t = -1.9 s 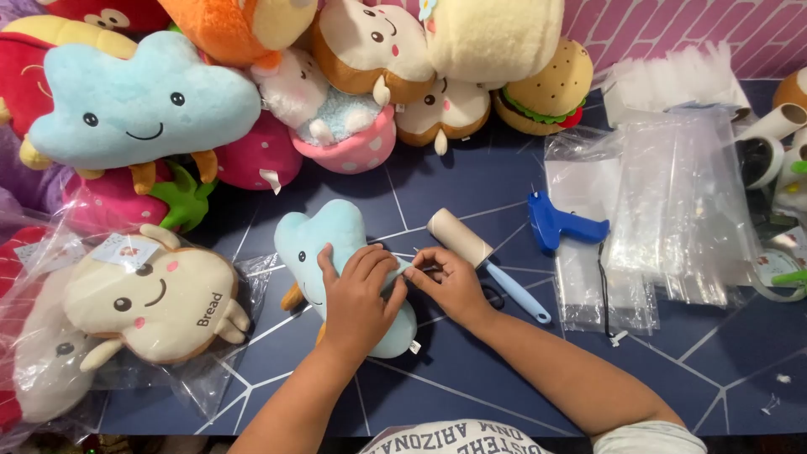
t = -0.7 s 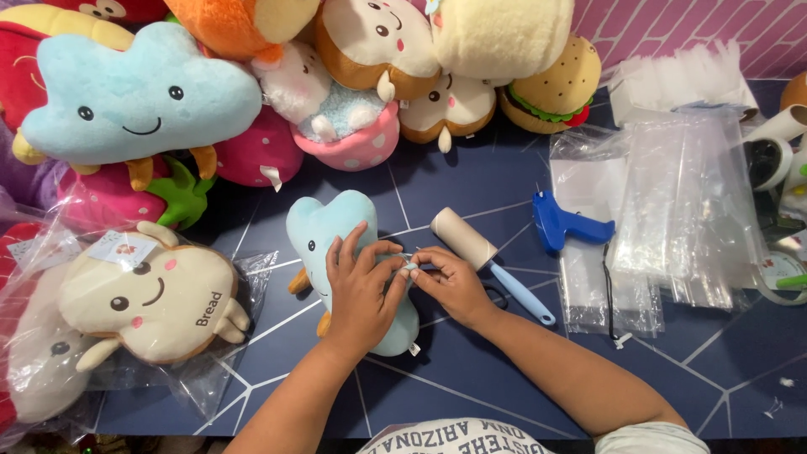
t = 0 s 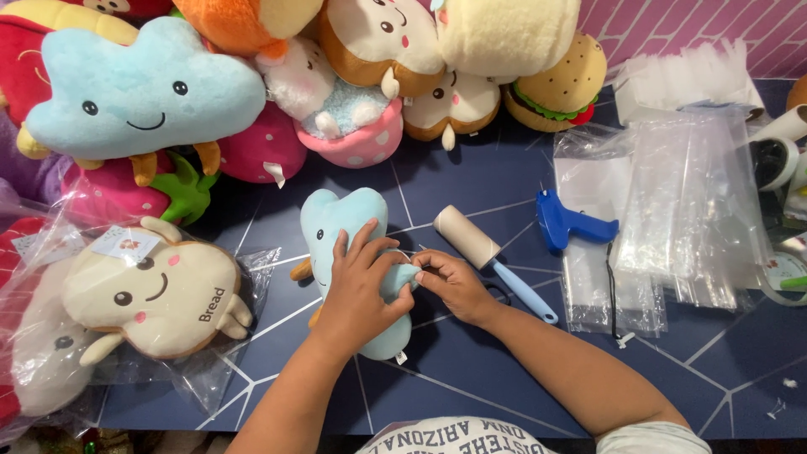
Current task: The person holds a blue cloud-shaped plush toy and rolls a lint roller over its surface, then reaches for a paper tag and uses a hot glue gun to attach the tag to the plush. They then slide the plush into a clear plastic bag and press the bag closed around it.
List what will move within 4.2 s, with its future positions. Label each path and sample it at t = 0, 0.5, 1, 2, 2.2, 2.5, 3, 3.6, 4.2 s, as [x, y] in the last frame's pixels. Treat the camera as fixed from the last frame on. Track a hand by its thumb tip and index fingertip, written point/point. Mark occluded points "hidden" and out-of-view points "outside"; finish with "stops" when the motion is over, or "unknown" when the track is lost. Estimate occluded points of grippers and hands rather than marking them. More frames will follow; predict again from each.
left hand: [409, 285]/[406, 266] [400, 277]/[397, 270] [408, 281]/[404, 270] [406, 279]/[402, 269] [412, 281]/[407, 271] [415, 294]/[406, 260] [409, 275]/[400, 247] [416, 273]/[409, 254] [417, 276]/[414, 255]
right hand: [414, 273]/[410, 275] [410, 278]/[410, 271] [414, 276]/[408, 274] [411, 276]/[414, 265] [415, 274]/[410, 266] [418, 267]/[405, 262] [431, 249]/[427, 243] [422, 258]/[419, 252] [426, 259]/[419, 255]

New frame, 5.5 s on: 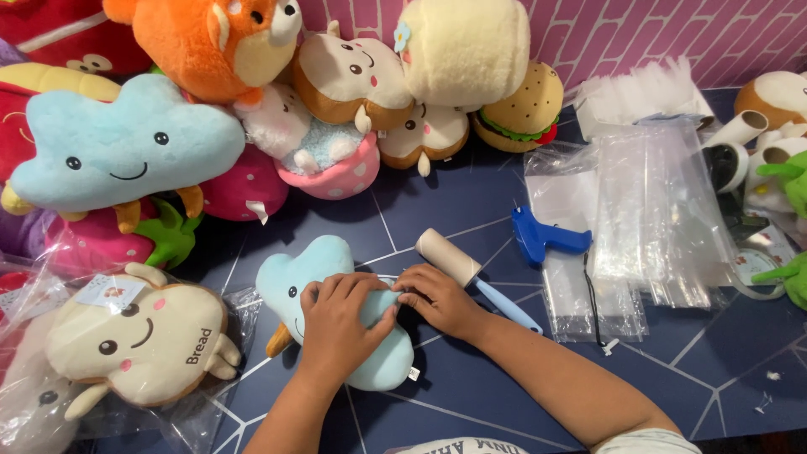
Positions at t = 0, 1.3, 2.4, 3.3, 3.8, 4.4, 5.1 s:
light blue cloud plush toy: [330, 309] [339, 314] [385, 293] [391, 292] [380, 286] [361, 284] [353, 287]
lint roller with blue handle: [467, 272] [467, 272] [420, 297] [412, 288] [398, 316] [456, 255] [493, 231]
left hand: [393, 307]/[384, 289] [306, 302]/[251, 277] [367, 301]/[347, 271] [360, 317]/[352, 279] [310, 285]/[345, 272] [284, 287]/[319, 281] [273, 287]/[305, 288]
right hand: [401, 297]/[393, 289] [403, 342]/[400, 268] [455, 324]/[454, 303] [444, 314]/[442, 293] [431, 333]/[425, 313] [459, 294]/[479, 273] [504, 265]/[521, 262]

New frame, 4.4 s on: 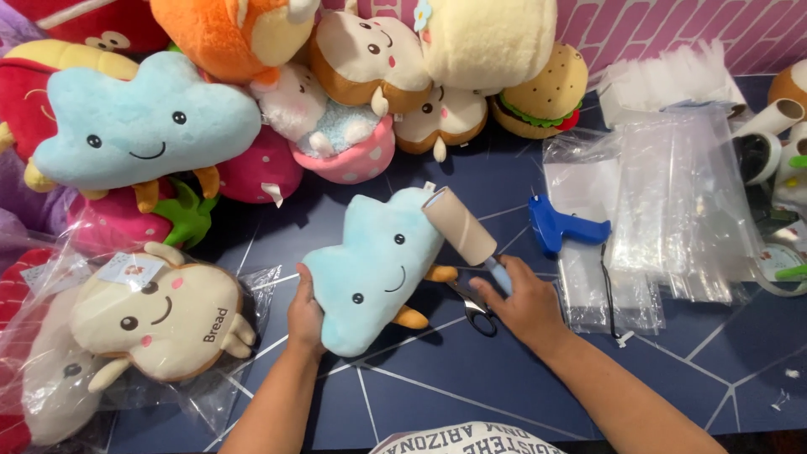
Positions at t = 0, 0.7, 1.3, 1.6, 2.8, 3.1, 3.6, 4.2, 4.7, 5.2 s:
light blue cloud plush toy: [376, 269] [368, 272] [374, 272] [382, 277] [380, 266] [385, 286] [393, 290] [390, 285] stops
lint roller with blue handle: [473, 242] [511, 218] [407, 320] [470, 233] [391, 339] [455, 251] [449, 252] [469, 230] [419, 276] [402, 308]
left hand: [301, 270]/[334, 264] [289, 270]/[320, 271] [299, 262]/[334, 267] [311, 262]/[342, 262] [306, 265]/[330, 256] [326, 280]/[365, 263] [336, 288]/[372, 270] [326, 273]/[353, 254] [317, 266]/[343, 255] [317, 273]/[346, 259]
right hand: [475, 281]/[496, 261] [521, 254]/[538, 251] [439, 335]/[440, 319] [488, 269]/[491, 264] [424, 351]/[427, 330] [473, 287]/[482, 269] [473, 288]/[480, 266] [484, 264]/[494, 249] [448, 306]/[451, 287] [434, 333]/[432, 310]

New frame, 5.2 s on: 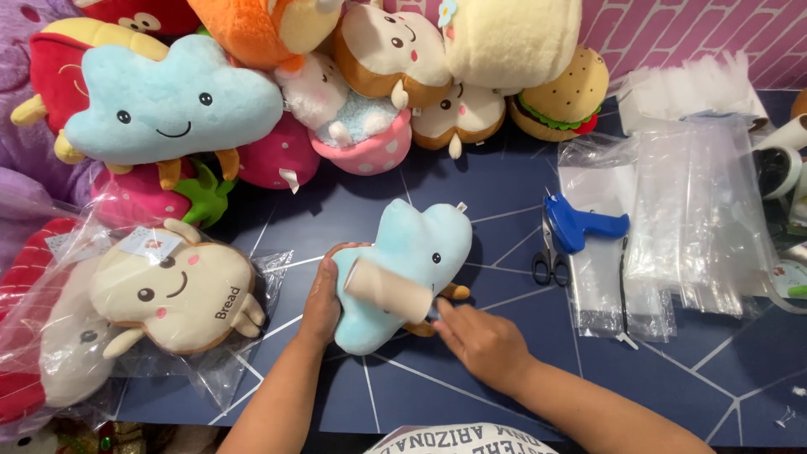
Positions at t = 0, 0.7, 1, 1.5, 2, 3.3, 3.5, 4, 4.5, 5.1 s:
light blue cloud plush toy: [398, 271] [392, 271] [387, 263] [387, 263] [382, 264] [407, 278] [409, 270] [403, 266] [394, 262] [386, 260]
lint roller with blue handle: [409, 299] [439, 267] [403, 325] [401, 321] [430, 289] [460, 246] [408, 311] [406, 312] [421, 300] [407, 328]
left hand: [328, 259]/[356, 248] [318, 248]/[347, 245] [329, 258]/[344, 242] [344, 261]/[347, 254] [340, 257]/[339, 251] [378, 291]/[372, 257] [332, 268]/[373, 253] [332, 265]/[355, 245] [330, 252]/[352, 256] [318, 248]/[340, 250]
right hand: [438, 326]/[438, 303] [460, 297]/[466, 279] [431, 343]/[435, 322] [432, 339]/[435, 319] [451, 313]/[460, 294] [477, 283]/[488, 266] [440, 332]/[442, 312] [438, 334]/[441, 312] [449, 322]/[458, 317] [436, 343]/[455, 338]

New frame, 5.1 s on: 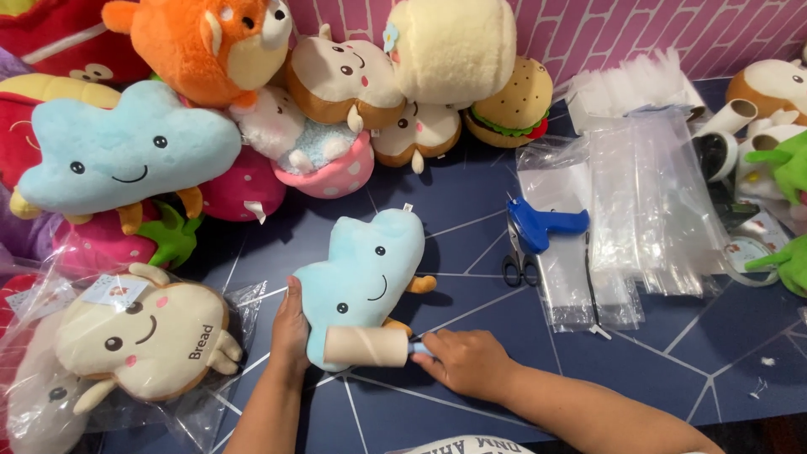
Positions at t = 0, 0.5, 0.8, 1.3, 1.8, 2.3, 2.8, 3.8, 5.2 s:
light blue cloud plush toy: [361, 281] [359, 283] [358, 290] [365, 294] [374, 299] [382, 303] [380, 291] [365, 287] [360, 292]
lint roller with blue handle: [388, 347] [397, 326] [449, 253] [445, 260] [450, 251] [441, 250] [380, 344] [406, 320] [449, 247]
left hand: [291, 277]/[315, 276] [285, 282]/[309, 277] [290, 285]/[307, 281] [310, 286]/[323, 273] [323, 293]/[337, 273] [329, 301]/[348, 276] [303, 284]/[336, 276] [294, 283]/[323, 297] [280, 293]/[315, 289]
right hand: [418, 359]/[437, 352] [423, 340]/[443, 339] [462, 282]/[477, 297] [463, 285]/[482, 299] [464, 277]/[484, 291] [461, 283]/[476, 282] [411, 361]/[426, 348] [432, 333]/[441, 318] [464, 281]/[480, 284]

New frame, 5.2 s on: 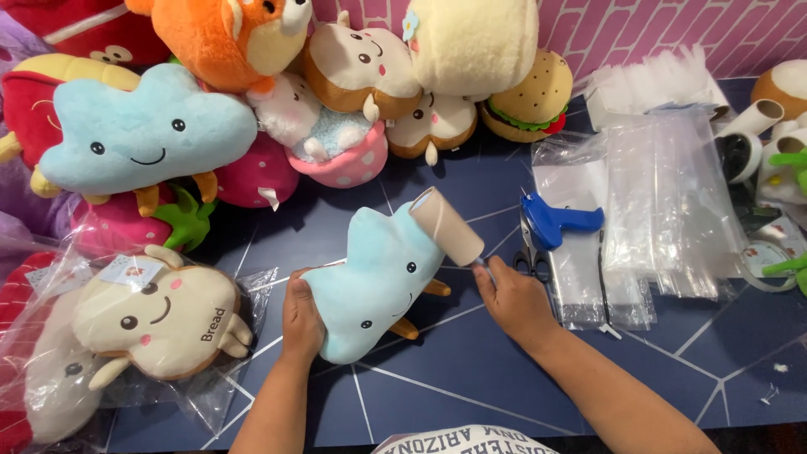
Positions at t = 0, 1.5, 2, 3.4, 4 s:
light blue cloud plush toy: [371, 281] [372, 273] [369, 282] [392, 289] [393, 278]
lint roller with blue handle: [460, 240] [418, 291] [449, 254] [445, 252] [395, 325]
left hand: [292, 278]/[326, 276] [299, 266]/[314, 264] [297, 258]/[313, 259] [328, 287]/[355, 277] [315, 267]/[344, 262]
right hand: [474, 274]/[490, 278] [443, 311]/[455, 300] [465, 282]/[479, 280] [466, 286]/[478, 272] [422, 340]/[441, 334]

